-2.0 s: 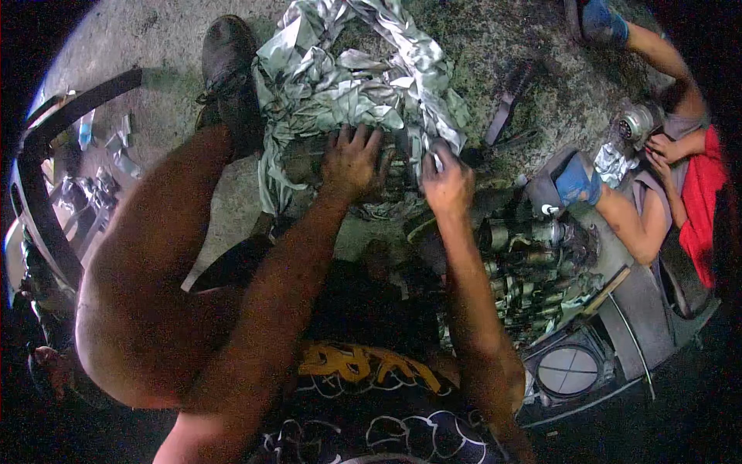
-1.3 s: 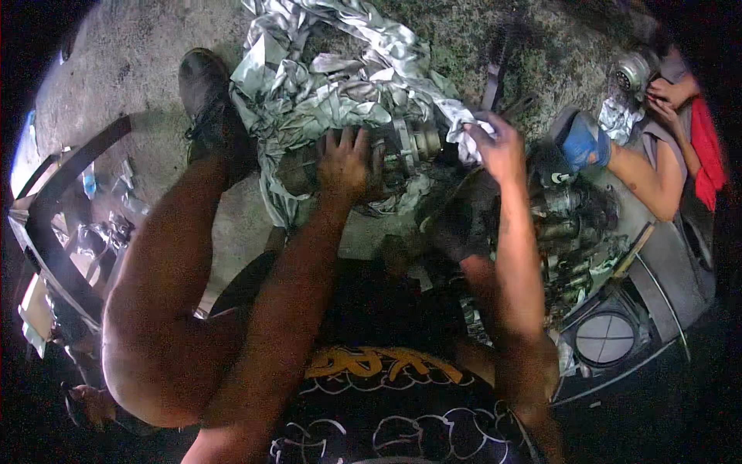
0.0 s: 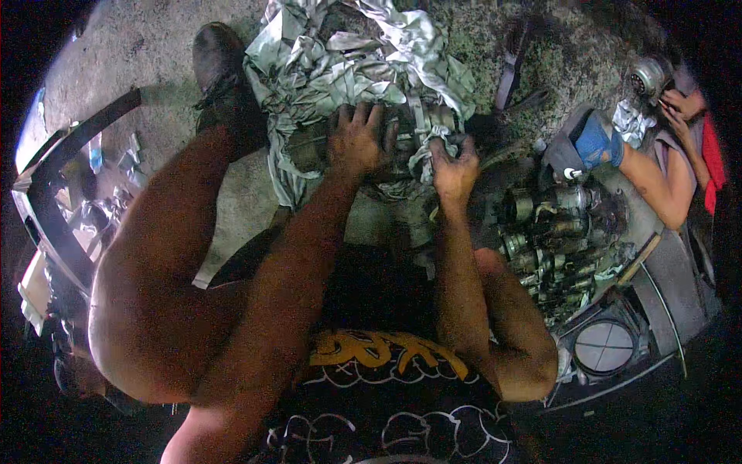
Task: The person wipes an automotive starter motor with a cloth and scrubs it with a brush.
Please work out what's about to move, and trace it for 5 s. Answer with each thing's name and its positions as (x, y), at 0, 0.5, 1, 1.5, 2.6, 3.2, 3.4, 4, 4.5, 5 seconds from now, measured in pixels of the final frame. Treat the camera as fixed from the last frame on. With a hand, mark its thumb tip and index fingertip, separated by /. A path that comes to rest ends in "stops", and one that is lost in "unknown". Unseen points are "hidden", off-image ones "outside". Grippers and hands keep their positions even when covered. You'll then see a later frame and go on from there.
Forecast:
right hand: (430, 142)/(450, 136) (439, 136)/(456, 136) (439, 138)/(457, 135) (434, 152)/(455, 137) (455, 153)/(472, 143) (443, 151)/(448, 149) (445, 145)/(448, 148) (461, 131)/(456, 145) (471, 116)/(465, 124) (439, 102)/(440, 107)

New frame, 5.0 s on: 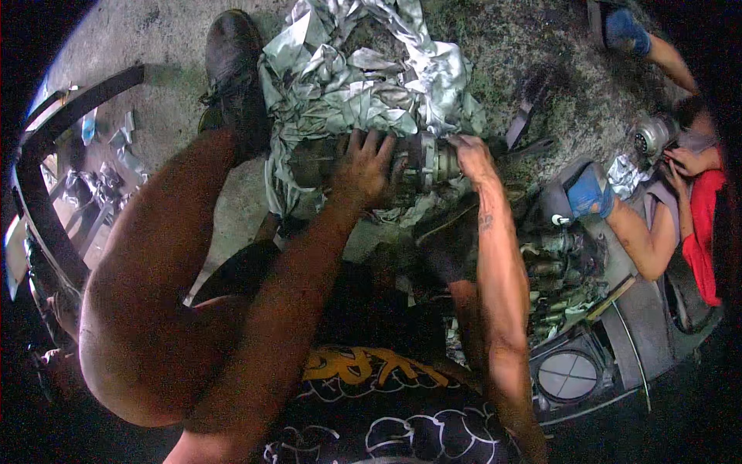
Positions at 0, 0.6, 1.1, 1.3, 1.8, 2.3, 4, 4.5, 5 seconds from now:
metal starter motor: (373, 166) (373, 166) (375, 166) (379, 166) (374, 166) (370, 166) (384, 156) (384, 130) (389, 102)
large pale grey cloth: (371, 77) (378, 79) (377, 78) (381, 79) (375, 77) (380, 81) (387, 62) (408, 38) (417, 24)
left hand: (399, 161)/(389, 132) (400, 160)/(390, 134) (403, 160)/(389, 133) (405, 163)/(391, 136) (400, 164)/(387, 134) (394, 162)/(383, 136) (387, 134)/(377, 114) (377, 99)/(369, 74) (355, 65)/(348, 46)
right hand: (447, 135)/(446, 138) (441, 134)/(443, 128) (453, 145)/(450, 135) (451, 137)/(452, 127) (441, 136)/(442, 129) (439, 153)/(441, 144) (446, 187)/(463, 183) (414, 180)/(411, 168) (393, 132)/(389, 131)

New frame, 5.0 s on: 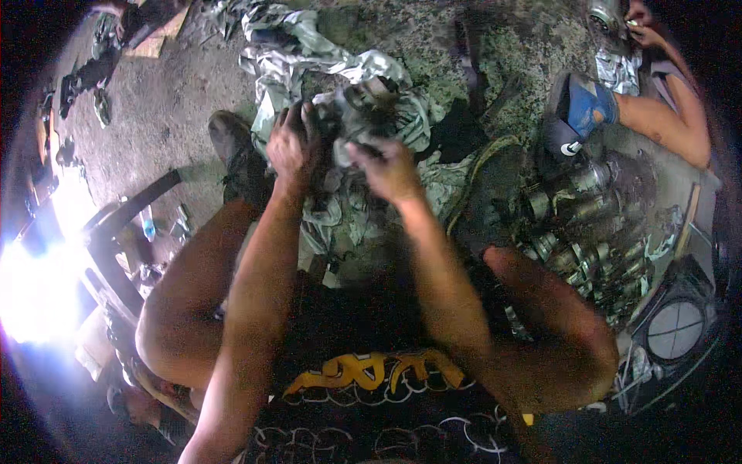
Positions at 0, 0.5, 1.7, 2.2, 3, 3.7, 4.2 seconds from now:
metal starter motor: (348, 125) (331, 125) (333, 133) (337, 132) (337, 121) (330, 124) (329, 125)
large pale grey cloth: (325, 60) (305, 69) (313, 66) (295, 72) (332, 57) (323, 52) (323, 57)
left hand: (304, 112)/(298, 101) (320, 107)/(308, 101) (334, 103)/(330, 86) (338, 112)/(329, 94) (320, 105)/(312, 102) (311, 105)/(303, 99) (309, 105)/(302, 102)
right hand: (353, 145)/(358, 147) (382, 83)/(387, 73) (589, 25)/(572, 2) (514, 103)/(497, 79) (366, 84)/(366, 76) (393, 98)/(393, 84) (361, 98)/(359, 88)

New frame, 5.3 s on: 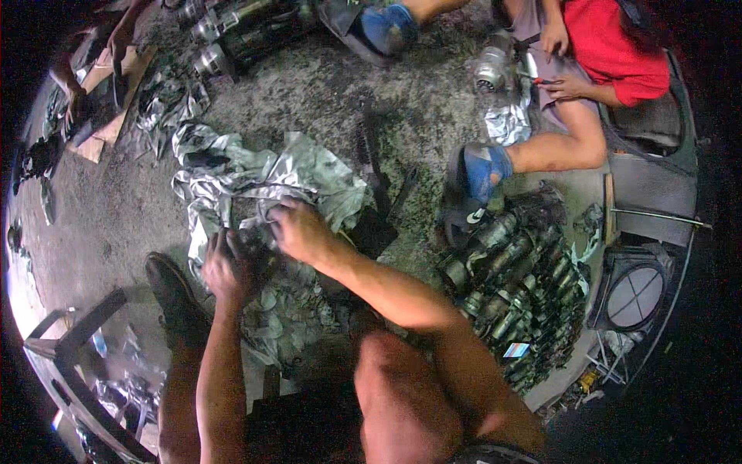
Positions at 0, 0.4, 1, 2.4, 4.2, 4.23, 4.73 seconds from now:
metal starter motor: (253, 249) (252, 243) (256, 245) (254, 241) (255, 242) (254, 242) (273, 235)
large pale grey cloth: (261, 180) (261, 173) (246, 179) (249, 179) (242, 177) (236, 178) (249, 177)
left hand: (231, 238)/(221, 231) (225, 228)/(226, 228) (234, 230)/(227, 226) (227, 221)/(222, 220) (230, 224)/(225, 220) (227, 230)/(223, 227) (257, 231)/(244, 215)
right hand: (280, 229)/(274, 215) (280, 227)/(270, 210) (297, 234)/(295, 225) (309, 237)/(307, 228) (312, 228)/(306, 212) (304, 231)/(296, 214) (339, 225)/(335, 204)

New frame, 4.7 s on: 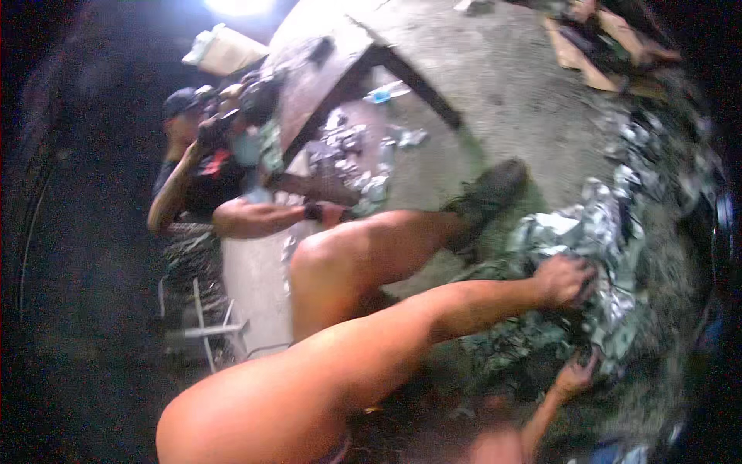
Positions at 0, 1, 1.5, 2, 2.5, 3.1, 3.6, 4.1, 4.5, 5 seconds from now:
metal starter motor: (576, 304) (564, 302) (562, 299) (557, 308) (564, 301) (561, 273) (559, 259) stops
large pale grey cloth: (603, 249) (611, 255) (607, 252) (608, 258) (611, 266) (620, 269) (624, 279) (623, 276) stops
left hand: (578, 288)/(588, 269) (572, 288)/(576, 272) (574, 292)/(578, 277) (568, 300)/(575, 280) (570, 286)/(572, 272) (576, 245)/(577, 229) (585, 222)/(581, 212) stops
right hand: (575, 350)/(593, 342) (585, 331)/(594, 326) (589, 358)/(595, 357) (590, 327)/(597, 319) (589, 322)/(594, 317) (588, 325)/(597, 318) (572, 321)/(590, 304) (574, 318)/(590, 299) (588, 310)/(604, 292) (582, 325)/(595, 308)

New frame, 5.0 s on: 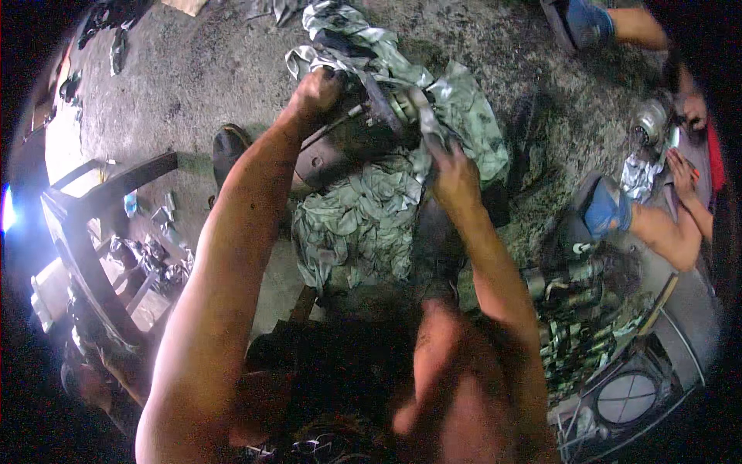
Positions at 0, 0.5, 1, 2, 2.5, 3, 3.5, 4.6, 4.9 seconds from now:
metal starter motor: (351, 135) (334, 127) (346, 128) (360, 131) (350, 130) (347, 132) (357, 133) (354, 134) (342, 130)
large pale grey cloth: (415, 77) (406, 69) (422, 71) (423, 72) (410, 65) (410, 68) (429, 81) (445, 87) (424, 74)
left hand: (334, 78)/(331, 76) (311, 75)/(317, 66) (330, 78)/(327, 66) (346, 81)/(336, 79) (338, 80)/(327, 74) (333, 80)/(332, 76) (338, 71)/(335, 72) (332, 85)/(334, 74) (327, 76)/(320, 70)
right hand: (433, 158)/(426, 131) (412, 166)/(413, 143) (426, 152)/(411, 137) (425, 162)/(424, 130) (403, 114)/(405, 103) (405, 123)/(410, 109) (417, 146)/(421, 149) (414, 159)/(404, 169) (398, 158)/(394, 144)

